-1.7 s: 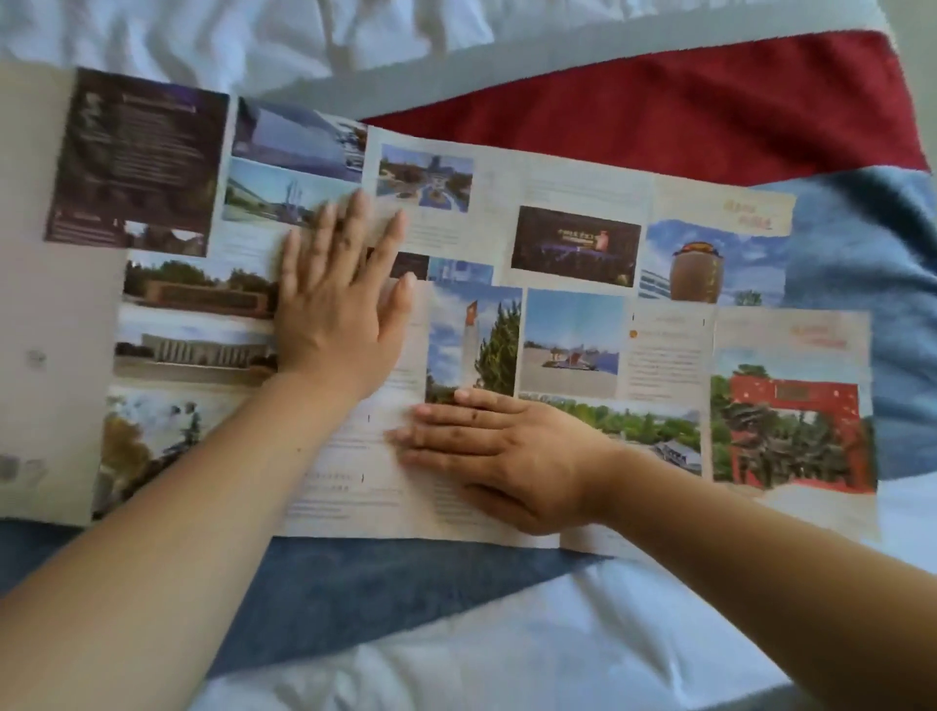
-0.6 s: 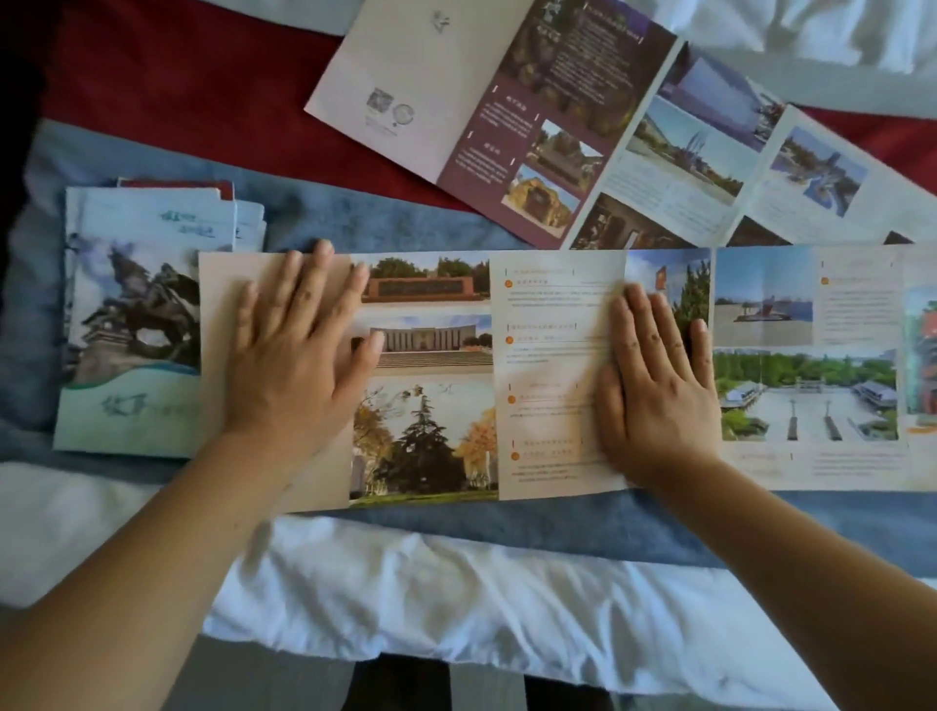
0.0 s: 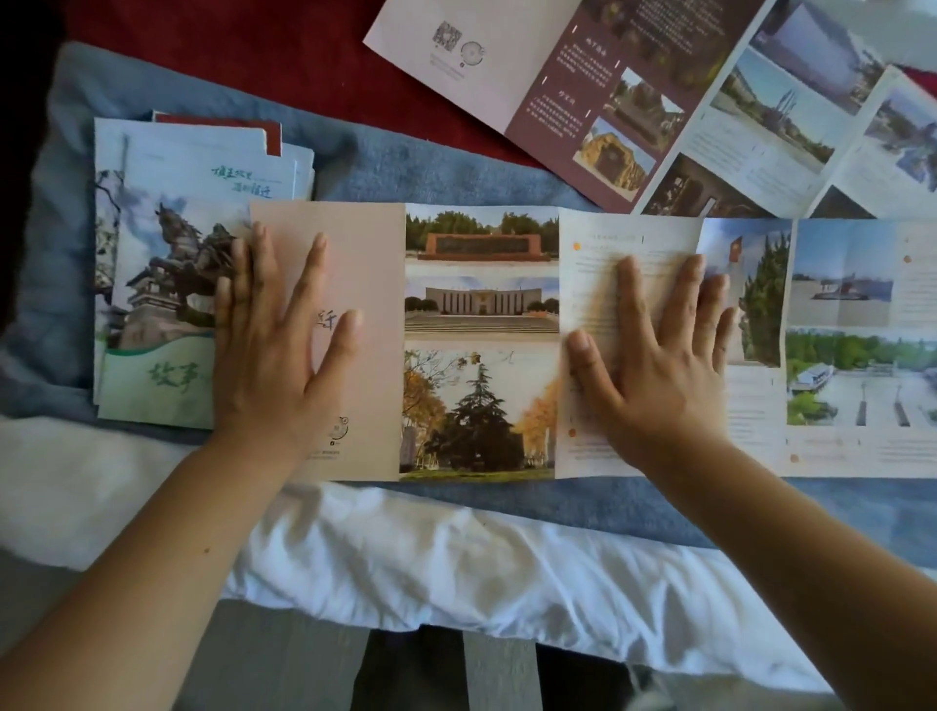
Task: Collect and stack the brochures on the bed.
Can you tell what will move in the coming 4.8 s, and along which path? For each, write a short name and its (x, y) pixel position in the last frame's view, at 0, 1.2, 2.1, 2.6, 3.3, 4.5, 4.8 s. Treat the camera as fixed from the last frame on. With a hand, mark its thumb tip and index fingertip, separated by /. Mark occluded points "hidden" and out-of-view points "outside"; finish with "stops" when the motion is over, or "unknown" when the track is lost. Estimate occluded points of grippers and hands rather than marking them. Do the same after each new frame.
brochure with red monument cover: (688, 349) (852, 357) (773, 341) (616, 330) (584, 315) (621, 331) (669, 331)
left hand: (346, 309)/(310, 231) (712, 330)/(667, 229) (625, 343)/(593, 241) (481, 332)/(435, 229) (485, 322)/(434, 228) (493, 303)/(440, 217) (528, 275)/(502, 213)
right hand: (583, 331)/(638, 257) (888, 367)/(899, 308) (859, 394)/(889, 329) (753, 378)/(783, 311) (637, 338)/(674, 271) (583, 351)/(616, 279) (600, 366)/(616, 291)

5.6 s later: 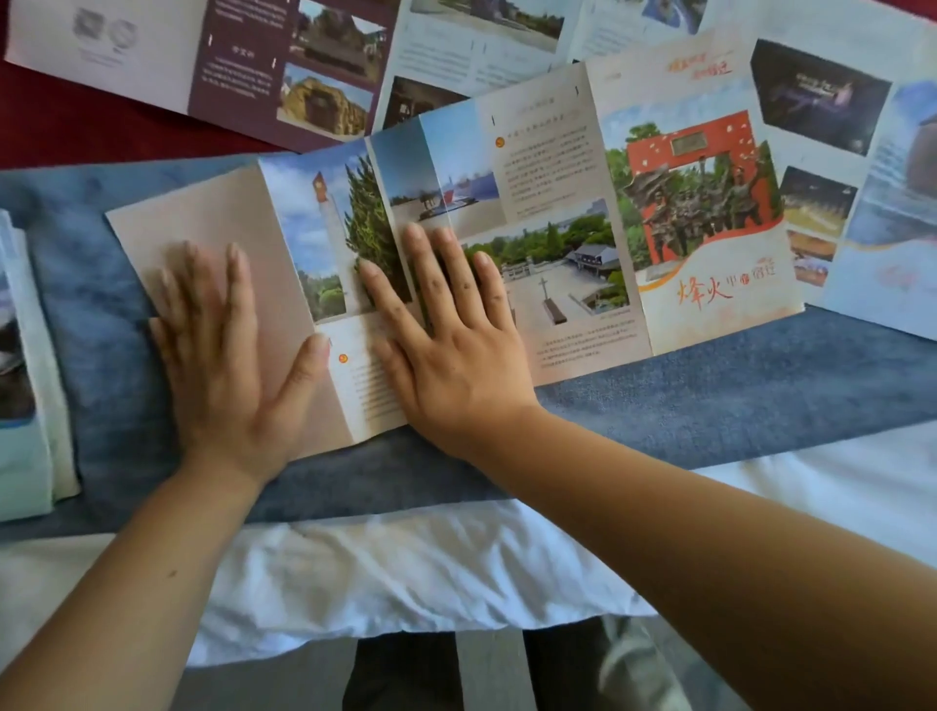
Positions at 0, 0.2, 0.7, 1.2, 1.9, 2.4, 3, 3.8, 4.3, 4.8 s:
brochure with red monument cover: (468, 249) (486, 245) (535, 237) (654, 217) (702, 210) (721, 216) (561, 260) (333, 318) (188, 322) (104, 355)
left hand: (315, 331)/(225, 250) (359, 331)/(264, 234) (436, 277)/(344, 170) (632, 270)/(570, 145) (691, 251)/(637, 137) (727, 269)/(706, 177) (571, 304)/(543, 216) (372, 344)/(240, 267) (133, 337)/(147, 280) (79, 396)/(7, 329)
right hand: (386, 331)/(381, 255) (385, 329)/(375, 261) (607, 258)/(619, 182) (657, 258)/(681, 182) (768, 253)/(801, 181) (783, 252)/(804, 182) (611, 293)/(630, 215) (385, 351)/(399, 265) (171, 370)/(206, 274) (142, 409)/(118, 334)

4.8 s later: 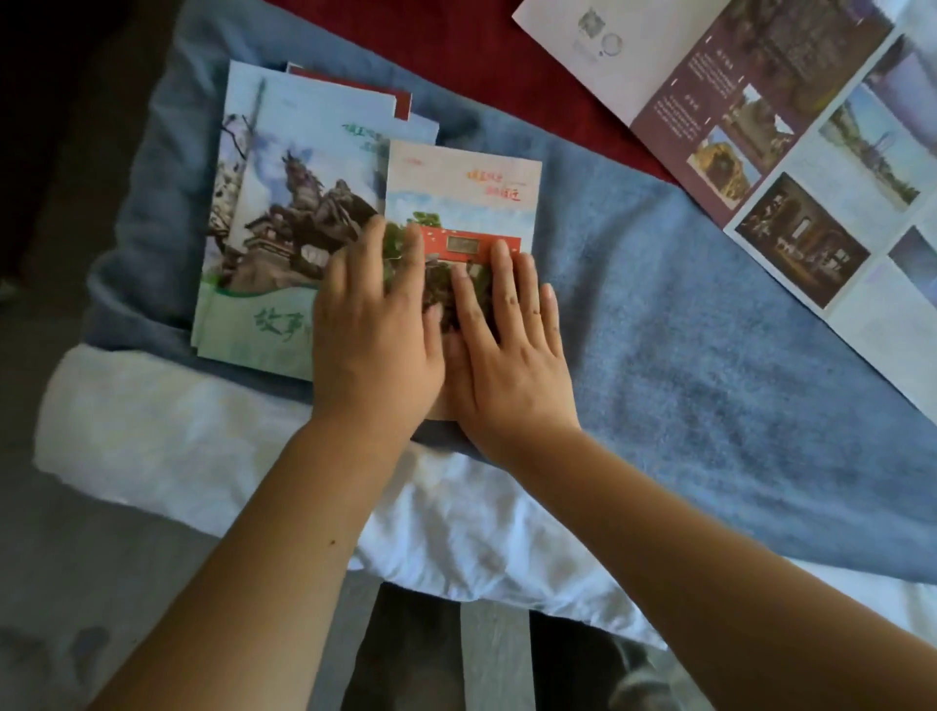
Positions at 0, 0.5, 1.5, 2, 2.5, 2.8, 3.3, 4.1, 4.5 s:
brochure with red monument cover: (458, 279) (453, 273) (324, 223) (335, 223) (296, 235) stops
brochure with wine jar cover: (864, 191) (864, 191) (864, 191) (864, 191) (864, 191) (864, 191) (830, 256) (819, 359) (831, 360)
left hand: (425, 304)/(400, 222) (388, 302)/(408, 245) (273, 285)/(287, 182) (305, 297)/(305, 193) (412, 305)/(437, 194) (767, 280)/(783, 185) (785, 288)/(767, 215) (532, 334)/(474, 261) (627, 339)/(561, 263)
right hand: (455, 336)/(469, 265) (445, 330)/(467, 260) (337, 295)/(351, 160) (373, 279)/(374, 174) (486, 292)/(467, 179) (823, 299)/(833, 236) (868, 328)/(876, 273) (812, 409)/(839, 356) (804, 409)/(839, 357)

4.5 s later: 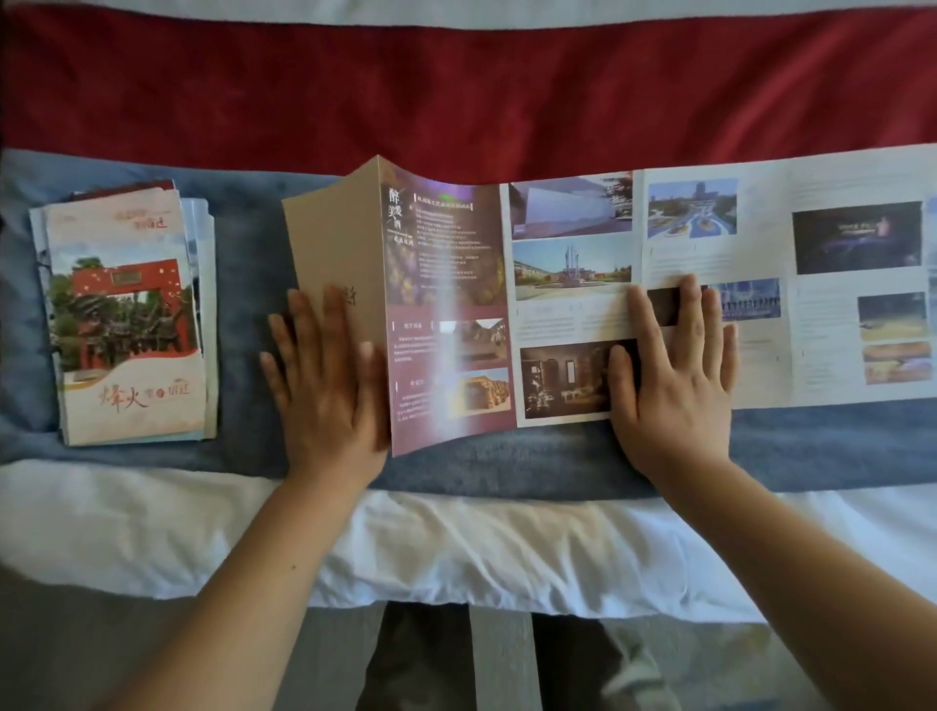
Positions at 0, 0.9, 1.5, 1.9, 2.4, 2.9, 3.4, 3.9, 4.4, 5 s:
brochure with wine jar cover: (637, 293) (753, 282) (646, 297) (489, 310) (515, 300) (541, 282) (561, 269) (673, 261) (666, 256) (429, 312)
left hand: (368, 343)/(326, 287) (622, 335)/(598, 268) (504, 351)/(482, 281) (328, 366)/(303, 297) (378, 352)/(338, 279) (403, 352)/(357, 285) (452, 317)/(397, 244) (686, 317)/(638, 217) (667, 317)/(637, 236) (394, 369)/(359, 292)
right hand: (626, 348)/(648, 287) (803, 348)/(824, 286) (675, 361)/(696, 297) (567, 339)/(574, 271) (559, 338)/(568, 273) (514, 347)/(524, 276) (640, 300)/(674, 236) (720, 299)/(730, 241) (723, 299)/(733, 241) (464, 358)/(454, 305)

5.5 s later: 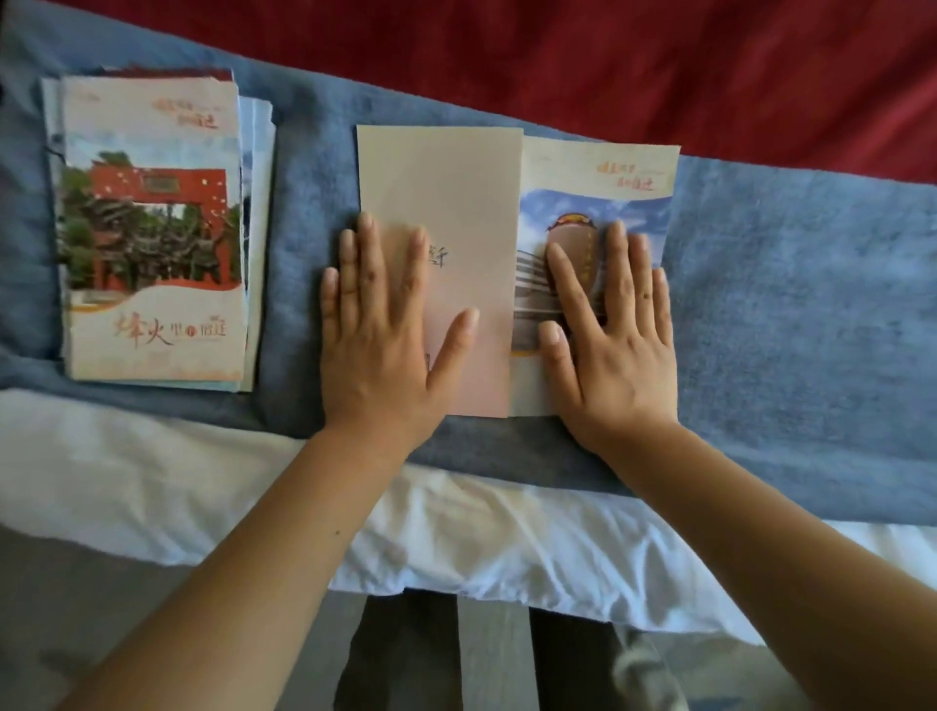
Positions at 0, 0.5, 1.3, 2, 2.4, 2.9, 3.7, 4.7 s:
brochure with wine jar cover: (515, 276) (399, 228) (288, 252) (146, 232) (186, 240) (221, 239) (203, 242) outside
stack of folded brochures: (158, 235) (158, 235) (158, 235) (158, 235) (158, 235) (158, 235) (191, 243) outside
left hand: (462, 309)/(411, 234) (394, 216)/(408, 183) (243, 312)/(254, 231) (147, 308)/(122, 235) (207, 310)/(155, 222) (226, 305)/(178, 222) (166, 272)/(106, 225) unknown
right hand: (554, 318)/(568, 247) (396, 283)/(422, 190) (306, 297)/(297, 226) (162, 270)/(145, 181) (239, 275)/(198, 204) (260, 277)/(242, 200) (261, 237)/(284, 168) unknown

